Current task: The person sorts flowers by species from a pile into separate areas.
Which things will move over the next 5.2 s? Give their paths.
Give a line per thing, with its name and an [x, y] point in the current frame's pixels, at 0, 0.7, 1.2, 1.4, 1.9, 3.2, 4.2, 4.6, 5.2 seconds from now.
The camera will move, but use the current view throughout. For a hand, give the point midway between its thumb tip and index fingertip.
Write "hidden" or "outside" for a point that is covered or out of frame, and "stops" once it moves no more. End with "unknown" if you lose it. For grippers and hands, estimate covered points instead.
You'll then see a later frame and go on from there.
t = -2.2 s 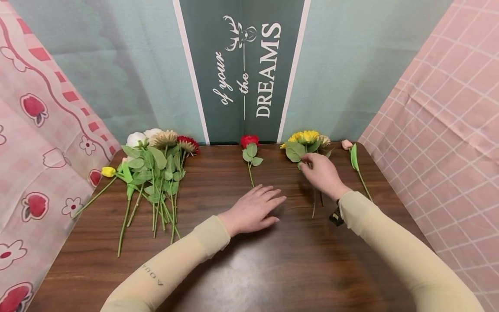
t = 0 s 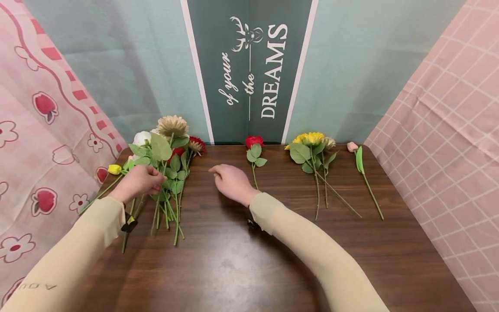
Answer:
beige gerbera daisy: [164, 161] [236, 159] [262, 155] [275, 153] [331, 152] [319, 169] [319, 161] [317, 168] [318, 166]
left hand: [164, 183] [237, 185] [258, 203] [273, 201] [310, 221] [313, 233] [307, 230] unknown
right hand: [215, 173] [239, 167] [264, 159] [277, 158] [336, 154] [325, 174] [325, 166] [321, 174] [331, 162]

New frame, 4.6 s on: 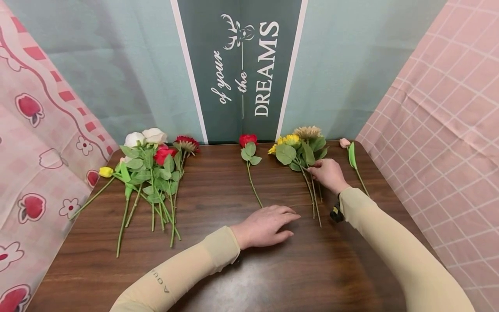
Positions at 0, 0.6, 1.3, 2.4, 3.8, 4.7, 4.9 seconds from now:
white rose: [144, 170] [144, 170] [144, 170] [141, 169] [244, 157] [239, 165] [239, 169]
right hand: [316, 171] [325, 158] [245, 189] [194, 209] [249, 202] [262, 193] [264, 193]

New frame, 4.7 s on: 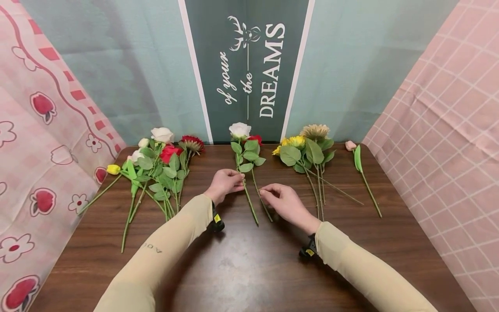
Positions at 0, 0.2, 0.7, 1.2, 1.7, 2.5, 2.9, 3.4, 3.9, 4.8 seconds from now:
white rose: [242, 165] [243, 169] [241, 170] [234, 171] stops
white rose: [154, 167] [154, 167] [154, 167] [154, 167] [154, 167] [149, 167] [153, 158] [235, 157] [259, 164] [244, 167]
left hand: [248, 177] [249, 182] [248, 186] [209, 171] [131, 178] [145, 191] [156, 182] [237, 189] [262, 197] [247, 200]
right hand: [265, 193] [267, 193] [265, 197] [253, 192] [199, 200] [187, 202] [213, 187] [247, 171] [263, 171] [267, 173]

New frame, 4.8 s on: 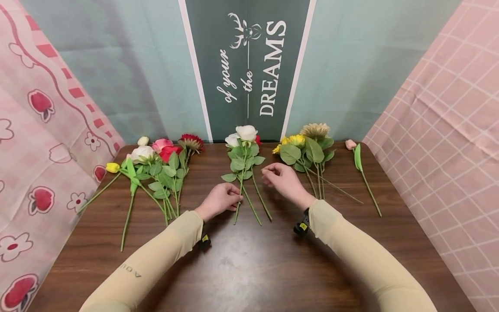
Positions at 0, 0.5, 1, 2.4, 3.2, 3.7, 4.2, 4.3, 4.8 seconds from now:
yellow tulip: [134, 179] [134, 179] [134, 179] [132, 168] [230, 155] [254, 157] [307, 160] [325, 158] [358, 173]
left hand: [246, 199] [239, 192] [168, 179] [143, 174] [241, 164] [260, 165] [299, 188] [310, 200] [332, 245]
right hand: [267, 172] [269, 175] [246, 187] [208, 202] [245, 190] [260, 194] [315, 190] [335, 187] [373, 194]

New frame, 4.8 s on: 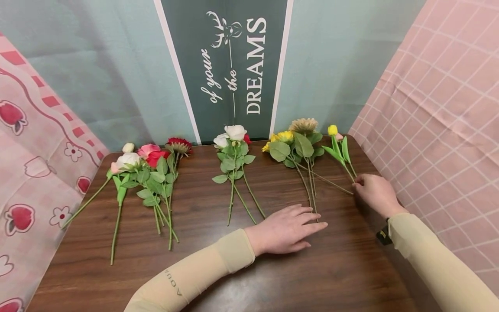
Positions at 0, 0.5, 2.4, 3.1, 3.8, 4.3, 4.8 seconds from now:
pink tulip: [120, 206] [120, 206] [117, 206] [111, 184] [230, 163] [255, 165] [255, 165]
left hand: [325, 238] [320, 236] [130, 197] [118, 187] [236, 166] [262, 171] [264, 172]
right hand: [362, 185] [362, 187] [177, 225] [197, 211] [245, 194] [266, 201] [264, 198]

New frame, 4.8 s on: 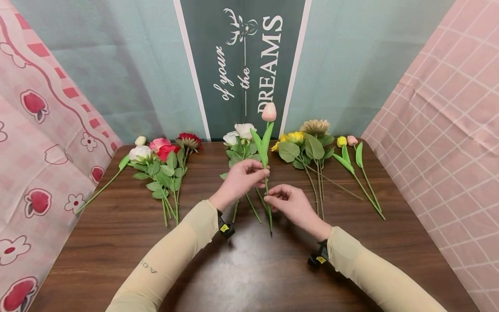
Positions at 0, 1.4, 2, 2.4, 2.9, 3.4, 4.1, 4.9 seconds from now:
pink tulip: [267, 165] [362, 173] stops
left hand: [273, 172] [334, 241] [293, 210] [201, 171] [117, 178] [116, 183] [120, 184] [126, 186]
right hand: [272, 198] [376, 187] [340, 177] [262, 197] [197, 217] [195, 218] [197, 220] [194, 216]

